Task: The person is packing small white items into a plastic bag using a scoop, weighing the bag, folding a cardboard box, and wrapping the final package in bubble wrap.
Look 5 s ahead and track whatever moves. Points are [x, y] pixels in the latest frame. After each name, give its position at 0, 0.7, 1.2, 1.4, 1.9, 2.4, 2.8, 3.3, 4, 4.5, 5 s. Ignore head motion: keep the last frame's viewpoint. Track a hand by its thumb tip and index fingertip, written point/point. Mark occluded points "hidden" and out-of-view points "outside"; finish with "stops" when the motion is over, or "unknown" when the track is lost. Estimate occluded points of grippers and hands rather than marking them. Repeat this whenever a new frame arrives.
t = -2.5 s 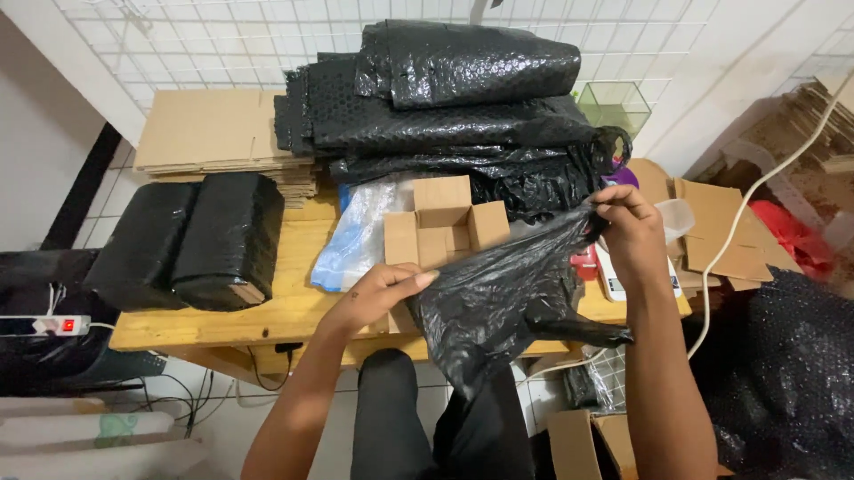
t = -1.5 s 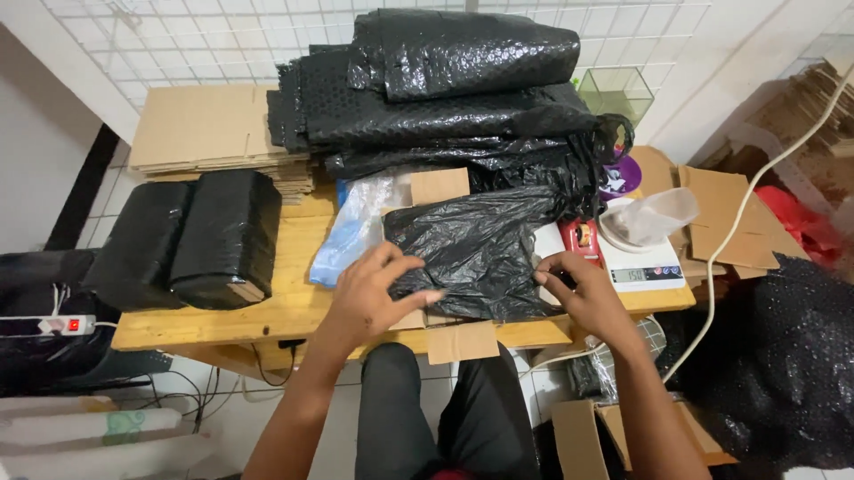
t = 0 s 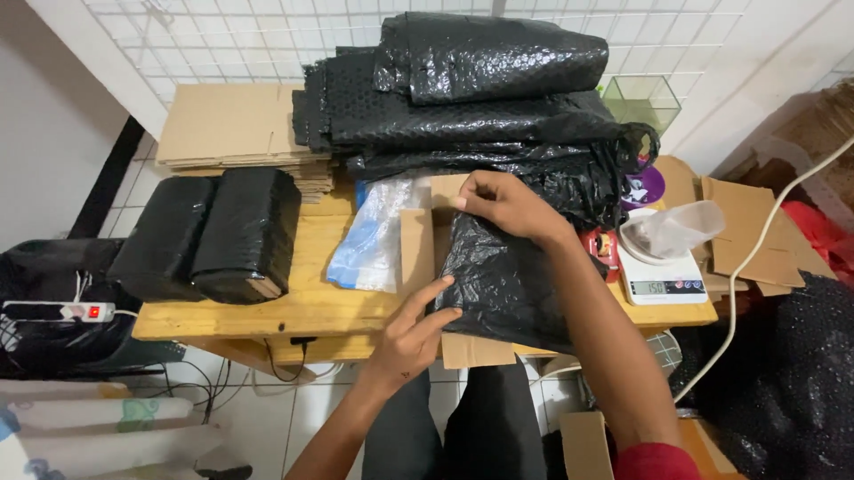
black plastic carrier bag: [502, 277] [494, 282] [507, 275] [499, 266] [500, 257] [507, 256] [503, 262] [509, 251] stops
clear zip bag with small white items: [674, 231] [674, 231] [674, 231] [674, 231] [674, 231] [674, 231] [689, 226] [706, 222] [684, 228] [690, 226] [699, 221]
left hand: [437, 313]/[465, 311] [456, 320]/[469, 317] [480, 300]/[491, 261] [482, 303]/[480, 254] [486, 311]/[471, 260] [487, 299]/[478, 262] [585, 257]/[586, 231] [690, 208]/[675, 193] [660, 202]/[663, 192] [663, 201]/[658, 200] [685, 203]/[673, 193]
right hand: [455, 201]/[459, 205] [442, 217]/[443, 205] [523, 246]/[528, 236] [505, 283]/[511, 248] [498, 270]/[516, 221] [531, 249]/[545, 212] [731, 224]/[734, 215] [723, 205]/[731, 202] [699, 228]/[692, 217] [701, 220]/[706, 222] [716, 211]/[708, 218]

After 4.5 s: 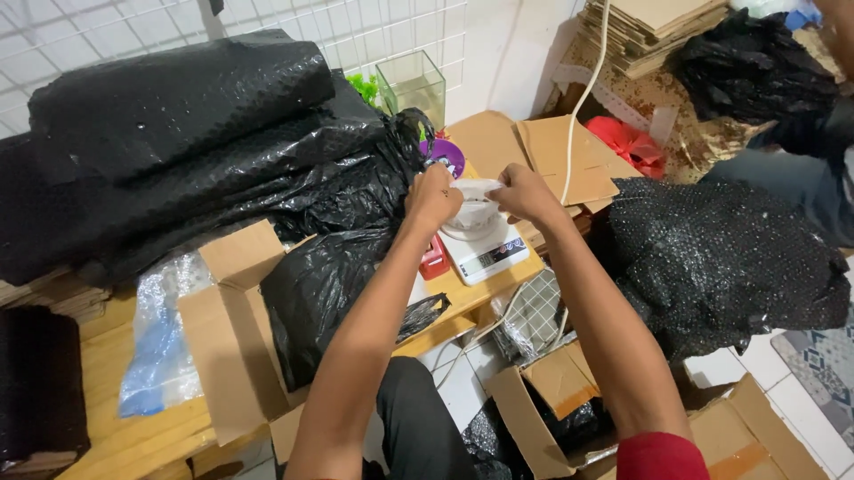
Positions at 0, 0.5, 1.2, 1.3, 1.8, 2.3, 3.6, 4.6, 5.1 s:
left hand: [450, 189]/[450, 186] [465, 187]/[459, 175] [454, 182]/[469, 172] [453, 171]/[465, 164] [454, 168]/[459, 161] [443, 155]/[453, 153] [446, 154]/[452, 153] [447, 141]/[451, 143] [440, 147]/[445, 147]
right hand: [492, 192]/[500, 191] [483, 191]/[490, 194] [500, 190]/[502, 177] [504, 187]/[503, 169] [506, 177]/[507, 174] [515, 160]/[516, 156] [528, 151]/[525, 149] [520, 157]/[521, 149] [523, 150]/[522, 136]

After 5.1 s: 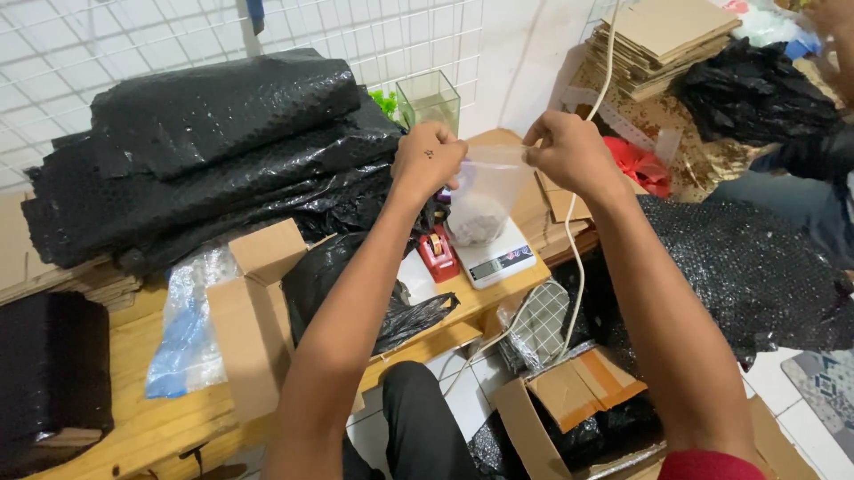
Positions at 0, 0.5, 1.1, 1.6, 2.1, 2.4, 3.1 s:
left hand: [455, 151]/[459, 152] [459, 153]/[461, 155] [459, 151]/[474, 162] [464, 163]/[456, 164] [463, 163]/[451, 160] [464, 160]/[452, 157] [458, 166]/[453, 164]
right hand: [531, 157]/[530, 145] [532, 181]/[522, 169] [538, 171]/[533, 165] [543, 165]/[534, 164] [538, 162]/[538, 158] [539, 160]/[537, 157] [535, 161]/[542, 166]

